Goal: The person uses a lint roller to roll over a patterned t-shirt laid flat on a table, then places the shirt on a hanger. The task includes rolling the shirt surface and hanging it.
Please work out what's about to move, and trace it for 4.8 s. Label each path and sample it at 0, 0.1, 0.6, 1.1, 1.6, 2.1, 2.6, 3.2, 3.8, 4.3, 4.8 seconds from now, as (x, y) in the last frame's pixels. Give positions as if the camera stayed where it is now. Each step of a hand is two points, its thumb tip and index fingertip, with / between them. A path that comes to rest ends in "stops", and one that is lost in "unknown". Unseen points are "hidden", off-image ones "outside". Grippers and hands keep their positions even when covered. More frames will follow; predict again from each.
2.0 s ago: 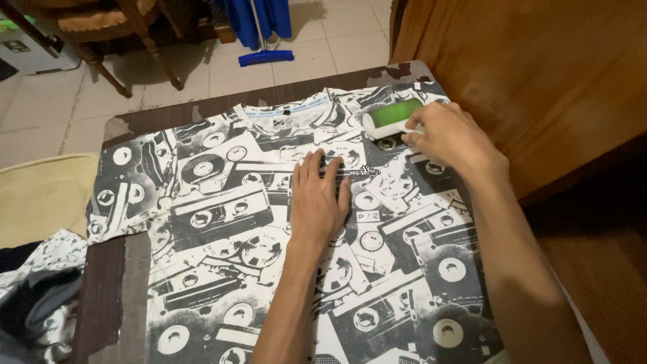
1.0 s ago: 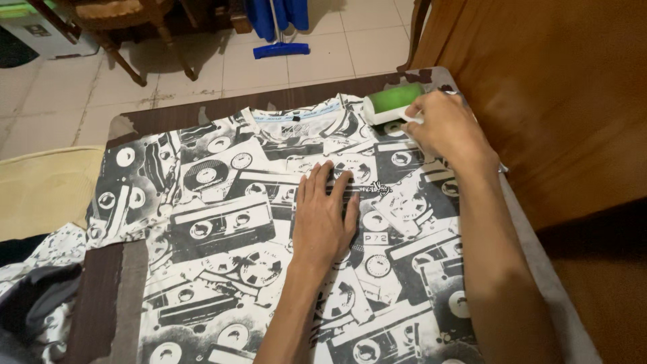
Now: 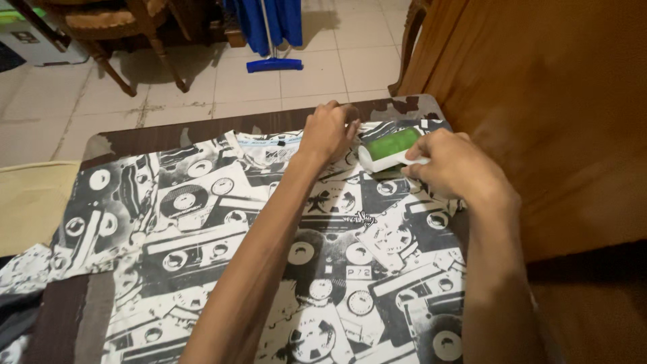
green lint roller with white handle: (393, 152) (390, 146) (385, 141) (380, 131) (380, 127) (381, 134) (366, 121) (365, 124) (361, 118) (420, 128) (443, 142)
left hand: (357, 122)/(356, 115) (364, 123)/(361, 118) (362, 121)/(356, 116) (339, 140)/(318, 137) (328, 140)/(318, 147) (329, 145)/(321, 137) (326, 150)/(329, 127) (331, 149)/(327, 128) (329, 147)/(326, 119) (334, 146)/(326, 123) (350, 141)/(344, 120)
right hand: (406, 172)/(413, 157) (404, 168)/(412, 149) (397, 163)/(406, 148) (387, 158)/(396, 142) (386, 153)/(395, 141) (394, 158)/(398, 147) (370, 148)/(376, 132) (371, 149)/(377, 136) (364, 148)/(371, 133) (444, 148)/(446, 135) (456, 162)/(462, 154)

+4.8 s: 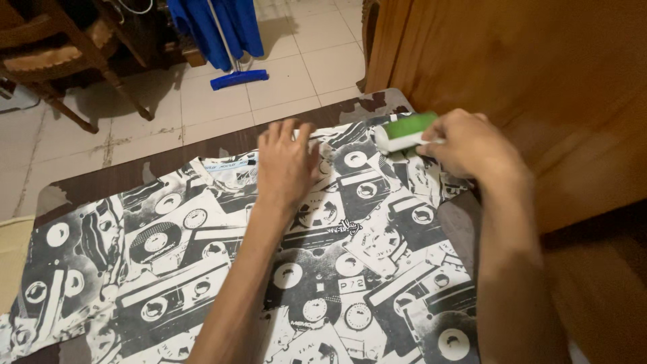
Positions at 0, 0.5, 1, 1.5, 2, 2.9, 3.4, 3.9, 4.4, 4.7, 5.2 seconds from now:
green lint roller with white handle: (408, 133) (404, 132) (405, 130) (402, 122) (411, 136) (443, 172) (453, 185) (460, 194) (448, 156) (445, 157) (438, 151)
left hand: (317, 147)/(307, 127) (382, 184)/(373, 153) (384, 183)/(373, 152) (385, 183)/(374, 153) stops
right hand: (425, 151)/(429, 141) (424, 146)/(430, 137) (425, 149)/(429, 136) (417, 145)/(422, 127) (431, 157)/(431, 145) (467, 193)/(468, 184) (478, 201)/(481, 195) (491, 206)/(490, 204) (462, 178)/(471, 167) (469, 174)/(475, 167) (456, 170)/(463, 156)

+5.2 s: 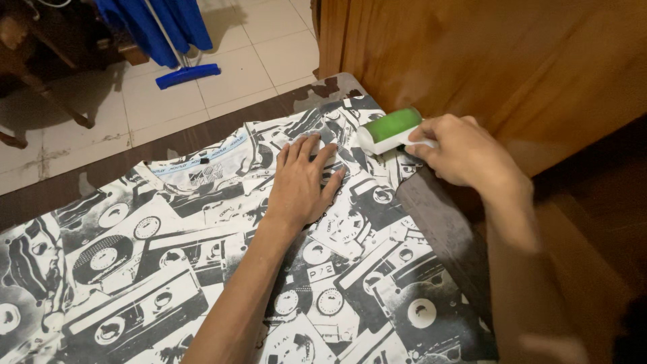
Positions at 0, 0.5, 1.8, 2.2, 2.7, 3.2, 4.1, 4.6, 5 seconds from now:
green lint roller with white handle: (392, 132) (377, 113) (364, 100) (392, 140) (404, 158) (425, 195) (476, 296) outside outside
left hand: (342, 172)/(332, 145) (343, 172)/(334, 146) (342, 172)/(332, 146) (339, 173)/(330, 148) (341, 174)/(330, 148) (350, 186)/(330, 177) outside/(347, 350) outside outside
right hand: (410, 149)/(417, 135) (396, 133)/(400, 118) (376, 129)/(381, 114) (411, 166)/(411, 152) (417, 193)/(423, 176) (437, 233)/(442, 213) (492, 341)/(497, 315) outside outside

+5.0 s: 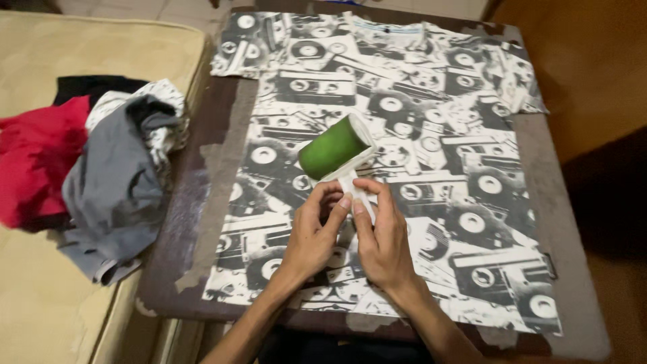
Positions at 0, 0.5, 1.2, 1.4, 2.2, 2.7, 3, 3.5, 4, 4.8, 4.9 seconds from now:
green lint roller with white handle: (337, 155) (254, 181) (114, 222) (74, 244) (37, 289) (40, 292) (40, 292) (31, 289) (85, 253) stops
left hand: (347, 201)/(346, 189) (276, 224)/(272, 208) (158, 256)/(156, 242) (122, 272)/(121, 260) (68, 306)/(65, 300) (73, 305)/(63, 303) (82, 307)/(50, 312) (88, 292)/(46, 304) (217, 214)/(203, 193) (432, 203)/(432, 167) (456, 207)/(458, 168)
right hand: (360, 203)/(361, 184) (281, 234)/(279, 203) (151, 275)/(146, 242) (113, 291)/(108, 257) (115, 272)/(115, 239) (108, 281)/(112, 245) (104, 277)/(108, 246) (134, 221)/(139, 212) (328, 178)/(330, 170) (541, 220)/(554, 210) (563, 226)/(575, 217)

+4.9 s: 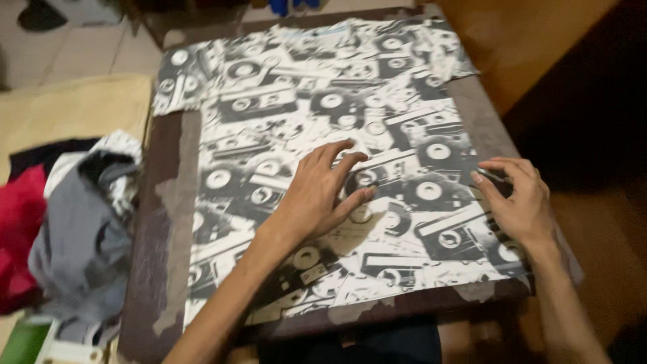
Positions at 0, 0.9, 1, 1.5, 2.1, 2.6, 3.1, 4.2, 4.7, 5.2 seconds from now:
left hand: (372, 192)/(364, 156) outside outside outside outside unknown
right hand: (477, 177)/(485, 166) outside outside unknown

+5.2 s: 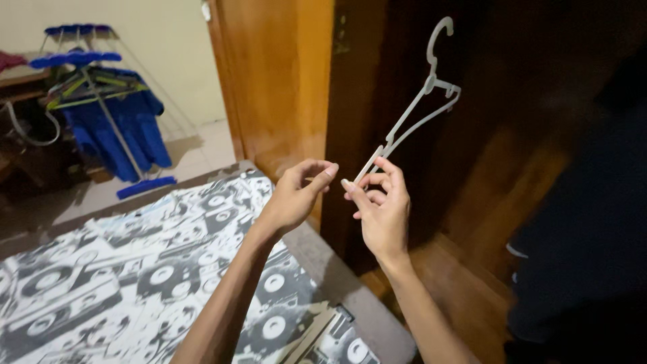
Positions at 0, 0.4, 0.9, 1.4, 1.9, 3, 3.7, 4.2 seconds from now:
white plastic hanger: (422, 109) (349, 149) (283, 195) (195, 242) (178, 247) (170, 178) (174, 179) (186, 173)
left hand: (331, 170)/(333, 170) (302, 210)/(308, 207) (239, 258)/(259, 254) (129, 299)/(158, 286) (107, 289)/(130, 285) (114, 209)/(113, 209) (109, 211)/(95, 212) (98, 213)/(94, 214)
right hand: (348, 184)/(373, 159) (288, 241)/(303, 209) (227, 303)/(231, 268) (223, 266)/(224, 252) (220, 231)/(228, 214) (201, 168)/(211, 167) (202, 170)/(213, 169) (213, 165)/(224, 163)

